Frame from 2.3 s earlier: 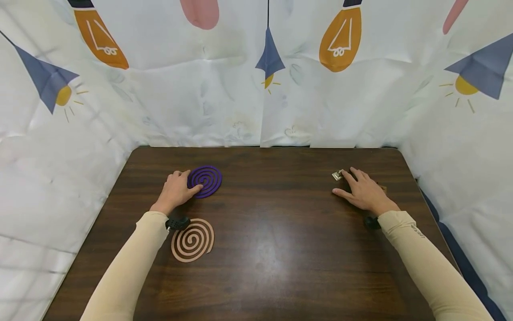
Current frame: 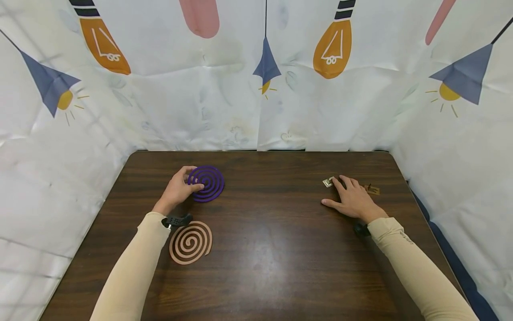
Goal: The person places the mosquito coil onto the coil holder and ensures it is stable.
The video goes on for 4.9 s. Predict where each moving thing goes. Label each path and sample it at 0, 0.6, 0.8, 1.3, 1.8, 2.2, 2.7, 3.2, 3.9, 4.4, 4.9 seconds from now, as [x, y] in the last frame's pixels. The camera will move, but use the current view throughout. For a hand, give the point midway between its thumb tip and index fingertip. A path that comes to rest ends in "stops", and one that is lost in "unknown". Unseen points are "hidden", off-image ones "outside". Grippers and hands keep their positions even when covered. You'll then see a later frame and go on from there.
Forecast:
purple mosquito coil: [206, 184] [208, 180] [212, 180] [216, 180] [224, 177] [232, 176] [239, 175] [246, 175] [252, 175] [255, 177] [260, 177]
silver metal coil holder: [329, 182] [327, 182] [324, 182] [319, 181] [314, 181] [310, 180] [306, 180] [302, 179] stops
left hand: [190, 177] [194, 174] [199, 176] [204, 175] [212, 173] [220, 172] [228, 171] [236, 170] [242, 170] [244, 172] [248, 174]
right hand: [323, 190] [319, 191] [318, 190] [313, 188] [307, 189] [302, 189] [297, 188] [293, 188] stops

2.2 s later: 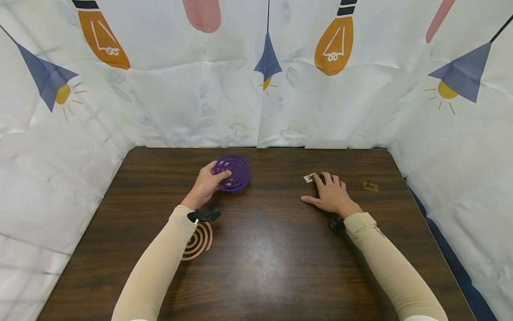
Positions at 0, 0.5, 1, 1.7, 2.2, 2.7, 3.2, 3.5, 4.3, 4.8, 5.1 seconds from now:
purple mosquito coil: [232, 173] [239, 172] [246, 172] [252, 172] [256, 173] [260, 174] [264, 174] [267, 174] [275, 172] [280, 174] [281, 173]
silver metal coil holder: [310, 177] [306, 177] [302, 176] [299, 178] [301, 178] [301, 179] [297, 179] [293, 178] stops
left hand: [221, 169] [228, 168] [236, 167] [242, 167] [244, 168] [248, 170] [254, 170] [256, 169] [264, 168] [269, 169] [270, 169]
right hand: [302, 186] [297, 185] [293, 185] [291, 184] [293, 186] [293, 188] [287, 189] [285, 188] stops

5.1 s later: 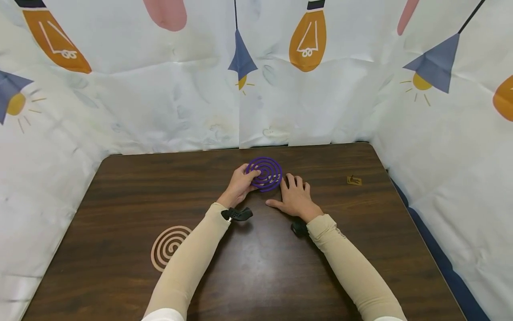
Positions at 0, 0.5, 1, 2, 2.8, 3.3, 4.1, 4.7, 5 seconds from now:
left hand: [252, 170] [256, 170] [258, 170] stops

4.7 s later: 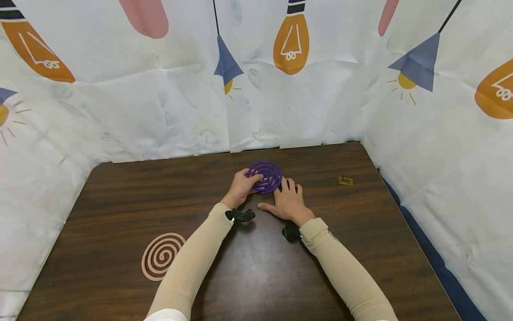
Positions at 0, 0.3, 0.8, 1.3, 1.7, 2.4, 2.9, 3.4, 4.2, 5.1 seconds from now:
left hand: [253, 174] [253, 174] [252, 174] [251, 175] [251, 174] [247, 176] [239, 177] [226, 181] [198, 190] [159, 212]
right hand: [258, 194] [258, 195] [260, 194] [269, 192] [277, 189] [291, 179] [308, 174] [326, 174] [342, 183] [340, 192]

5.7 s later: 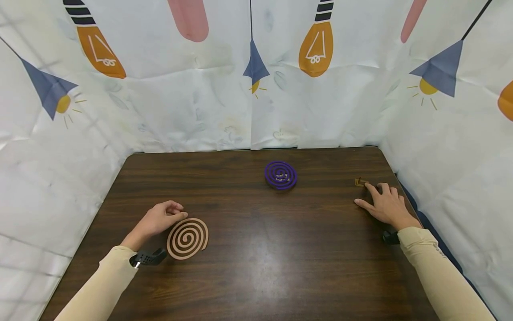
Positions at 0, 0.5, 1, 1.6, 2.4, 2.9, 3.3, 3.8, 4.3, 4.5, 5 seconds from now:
tan mosquito coil: [188, 238] [188, 238] [187, 239] [190, 238] [194, 233] [198, 229] [201, 229] [206, 226] [212, 222] [215, 220] [222, 216]
brass-colored coil holder: [362, 183] [362, 183] [362, 183] [362, 183] [361, 183] [359, 183] [359, 183] [357, 185] [355, 186] [353, 187] [350, 189]
left hand: [174, 214] [175, 223] [175, 225] [176, 226] [181, 224] [185, 220] [189, 220] [191, 219] [199, 217] [202, 216] [208, 213]
right hand: [356, 193] [356, 194] [356, 194] [356, 193] [356, 193] [355, 194] [355, 195] [354, 196] [352, 197] [350, 198] [347, 199]

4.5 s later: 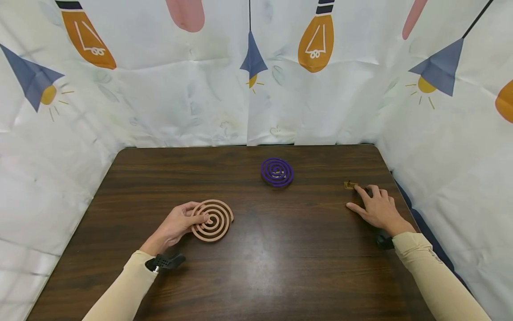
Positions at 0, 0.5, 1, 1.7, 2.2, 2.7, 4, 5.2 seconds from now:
tan mosquito coil: [212, 220] [218, 217] [221, 214] [230, 210] [234, 209] [239, 207] [253, 203] [268, 206]
brass-colored coil holder: [350, 185] [347, 187] [342, 188] [335, 190] [330, 192] [326, 194] [316, 199] [307, 202]
left hand: [197, 214] [203, 211] [207, 208] [216, 204] [221, 201] [225, 199] [239, 196] [255, 198]
right hand: [347, 196] [343, 197] [339, 199] [332, 203] [328, 204] [323, 205] [312, 211] [304, 216]

